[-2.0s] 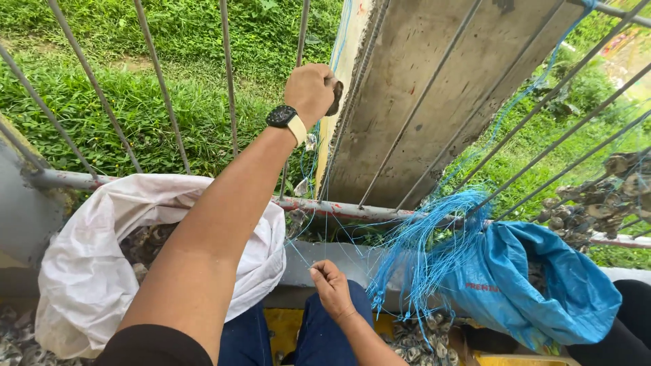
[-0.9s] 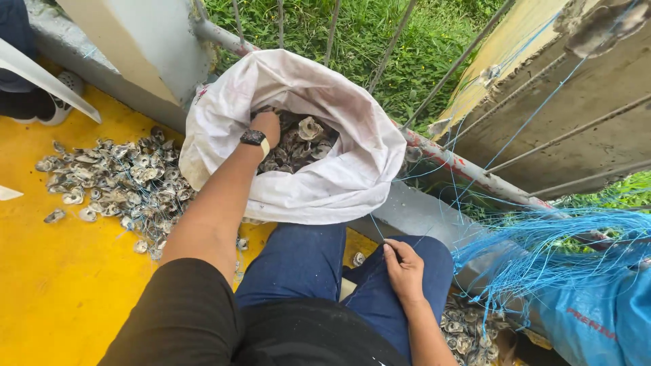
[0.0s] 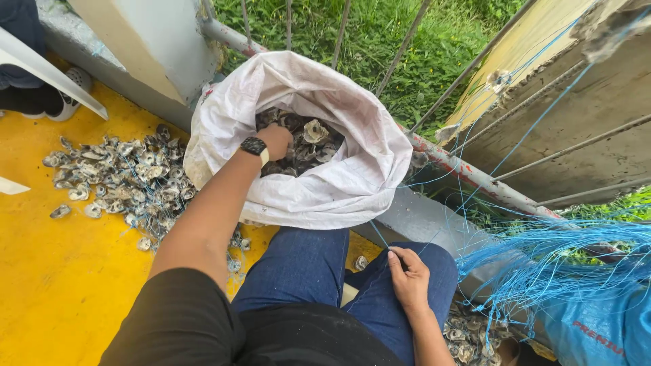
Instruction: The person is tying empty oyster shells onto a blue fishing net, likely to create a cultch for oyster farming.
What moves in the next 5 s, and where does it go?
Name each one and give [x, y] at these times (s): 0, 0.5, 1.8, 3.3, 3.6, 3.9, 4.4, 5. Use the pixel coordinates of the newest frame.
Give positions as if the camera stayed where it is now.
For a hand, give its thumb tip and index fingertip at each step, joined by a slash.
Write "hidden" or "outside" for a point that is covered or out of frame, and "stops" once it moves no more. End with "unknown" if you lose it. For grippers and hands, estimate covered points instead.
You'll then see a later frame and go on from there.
round gray oyster shell: hidden [375, 192] [422, 260] [530, 145] [545, 129] [556, 124] [547, 146] [558, 140]
single blue string: [384, 242] [422, 217] [427, 240] [445, 235] [446, 234] [449, 230] [546, 109] [556, 106]
left hand: [283, 150]/[290, 146] [358, 191]/[372, 174] [417, 251]/[431, 244] [490, 128]/[512, 121] [510, 109]/[527, 101] [518, 104]/[533, 97] [535, 119]/[541, 90] [527, 115]/[536, 102]
right hand: [390, 253]/[391, 248] [405, 239]/[405, 233] [421, 252]/[415, 241] [416, 292]/[417, 292] [409, 296]/[412, 298] [404, 297]/[409, 301] [576, 97]/[566, 95] [563, 109]/[580, 98]

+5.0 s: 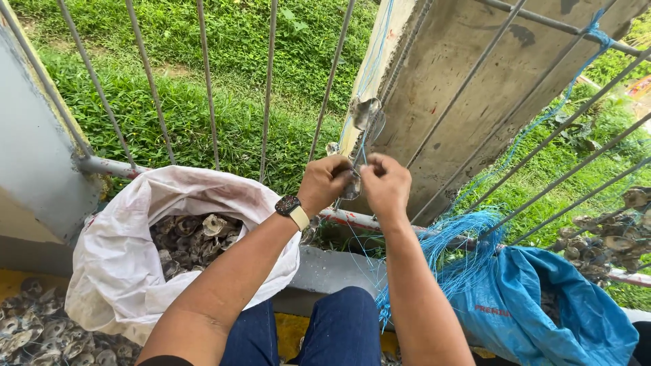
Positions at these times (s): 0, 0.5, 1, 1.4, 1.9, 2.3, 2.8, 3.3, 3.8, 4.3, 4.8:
round gray oyster shell: [350, 184] [349, 172] [349, 172] [334, 151] [328, 172] stops
small narrow oyster shell: hidden hidden hidden hidden hidden hidden hidden hidden hidden [271, 268] [286, 274]
single blue string: [361, 165] [340, 251] [334, 253] [334, 265] [340, 274] [330, 266] [328, 265] [331, 260] [331, 256] [323, 277] [326, 277]
left hand: [348, 174]/[349, 166] [347, 163]/[345, 157] [354, 163]/[352, 161] [335, 155]/[329, 137] [197, 221]/[199, 219] [172, 254]/[176, 253] [167, 247]/[174, 243] [181, 256]/[183, 254] [177, 247]/[178, 247] [263, 268]/[261, 254] [276, 276]/[274, 261]
right hand: [366, 166]/[372, 157] [337, 302]/[337, 298] [328, 302]/[329, 300] [337, 301]/[345, 294] [343, 309]/[341, 293] [329, 309]/[331, 304] [318, 310]/[319, 300] [315, 315]/[316, 306] [314, 313]/[313, 304] stops

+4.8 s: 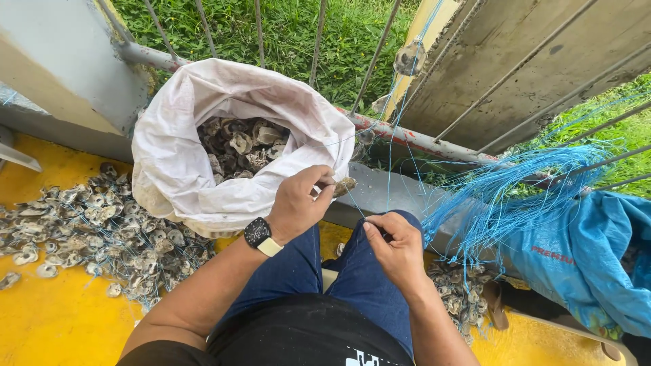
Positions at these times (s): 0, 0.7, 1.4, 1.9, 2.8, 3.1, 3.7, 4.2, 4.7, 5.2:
small narrow oyster shell: [343, 187] [370, 217] [376, 210] [380, 176] [386, 161] [388, 165] [392, 172] [386, 169] [394, 178] [394, 168]
single blue string: [388, 195] [385, 188] [387, 185] [385, 220] [380, 217] [380, 218] [412, 145] [398, 182] [379, 223] [378, 272]
left hand: [332, 187]/[331, 172] [372, 211]/[382, 189] [371, 207]/[376, 198] [383, 179]/[392, 168] [389, 163]/[399, 153] [394, 160]/[401, 151] [399, 170]/[400, 154] [394, 165]/[396, 146] [403, 175]/[411, 168] [392, 154]/[394, 149]
right hand: [367, 226]/[367, 220] [380, 222]/[376, 214] [398, 232]/[395, 223] [381, 255]/[379, 249] [370, 267]/[368, 265] [369, 272]/[368, 269] [419, 144]/[411, 144] [396, 219]/[399, 211] [379, 239]/[379, 236] [373, 252]/[373, 248]

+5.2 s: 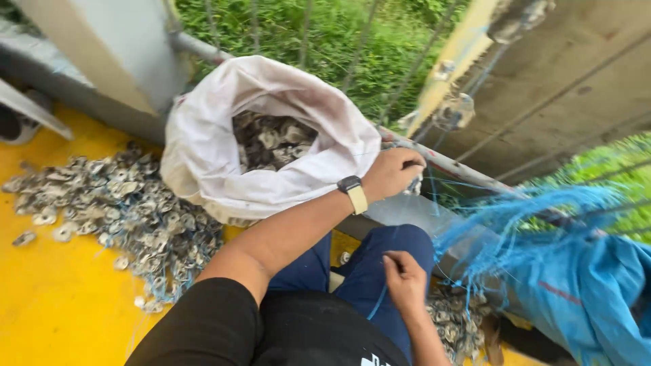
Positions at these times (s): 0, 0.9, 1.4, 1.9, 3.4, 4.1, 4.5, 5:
small narrow oyster shell: [414, 183] [421, 149] stops
single blue string: [387, 280] [417, 194] [408, 194] [410, 191] [432, 196] stops
left hand: [418, 168]/[420, 163] [256, 147]/[255, 145] [235, 149]/[236, 149] [242, 161]/[239, 154] [374, 192]/[383, 189] [374, 193]/[383, 193] [375, 192]/[382, 193] [371, 198]/[381, 198]
right hand: [384, 260]/[384, 257] [413, 225]/[414, 218] [394, 229]/[397, 221] [392, 230]/[396, 220] [403, 219]/[406, 216] [402, 222]/[405, 219] [397, 225]/[398, 223] [399, 228]/[402, 225]

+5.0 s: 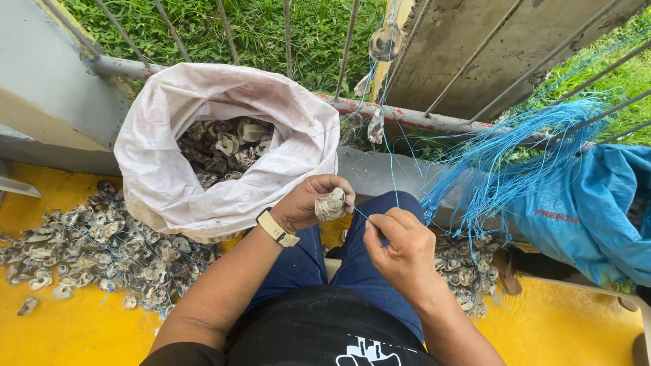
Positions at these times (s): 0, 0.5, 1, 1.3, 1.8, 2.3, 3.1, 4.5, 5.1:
small whitish oyster shell: [330, 205] [334, 205] [331, 205] [329, 209] [334, 209] [346, 212] [354, 218] [360, 205] [359, 187]
single blue string: [394, 183] [395, 186] [388, 188] [395, 189] [394, 189] [394, 187] [381, 171] [375, 182] [370, 184]
left hand: [336, 195]/[348, 191] [339, 193]/[349, 191] [338, 196]/[349, 193] [337, 199]/[348, 196] [341, 198]/[350, 196] [347, 203]/[356, 200] [364, 222]/[361, 198] [357, 198]/[358, 187] [360, 203]/[354, 173]
right hand: [369, 223]/[371, 219] [366, 227]/[368, 222] [363, 227]/[363, 221] [367, 226]/[371, 222] [366, 227]/[369, 223] [373, 224]/[374, 222] [358, 222]/[363, 207] [382, 189]/[384, 186] [367, 192]/[371, 183]

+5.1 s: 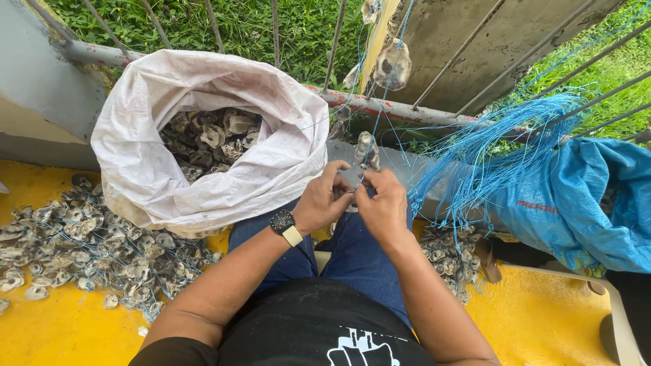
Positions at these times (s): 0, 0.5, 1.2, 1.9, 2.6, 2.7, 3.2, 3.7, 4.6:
small whitish oyster shell: [351, 181] [355, 197] [350, 190] [356, 179] [356, 179] [356, 179] [356, 179] [356, 179] hidden
cream oyster shell: hidden hidden hidden [234, 117] [324, 179] [325, 179] [342, 194] [340, 203] [346, 211]
single blue string: [362, 178] [354, 225] [353, 214] [351, 188] [347, 193] [348, 193] [351, 190] [348, 195] [355, 195]
left hand: [352, 197]/[346, 166] [350, 194]/[355, 180] [345, 172]/[345, 166] [227, 124]/[226, 120] [311, 186]/[315, 172] [312, 187]/[316, 174] [330, 207]/[330, 192] [331, 205]/[335, 198] [345, 201]/[349, 194]
right hand: [359, 186]/[363, 177] [355, 226]/[354, 222] [355, 225]/[353, 220] [355, 206]/[354, 196] [349, 202]/[348, 198] [350, 202]/[349, 199] [353, 200]/[350, 192] [352, 204]/[348, 196] [353, 203]/[351, 200]

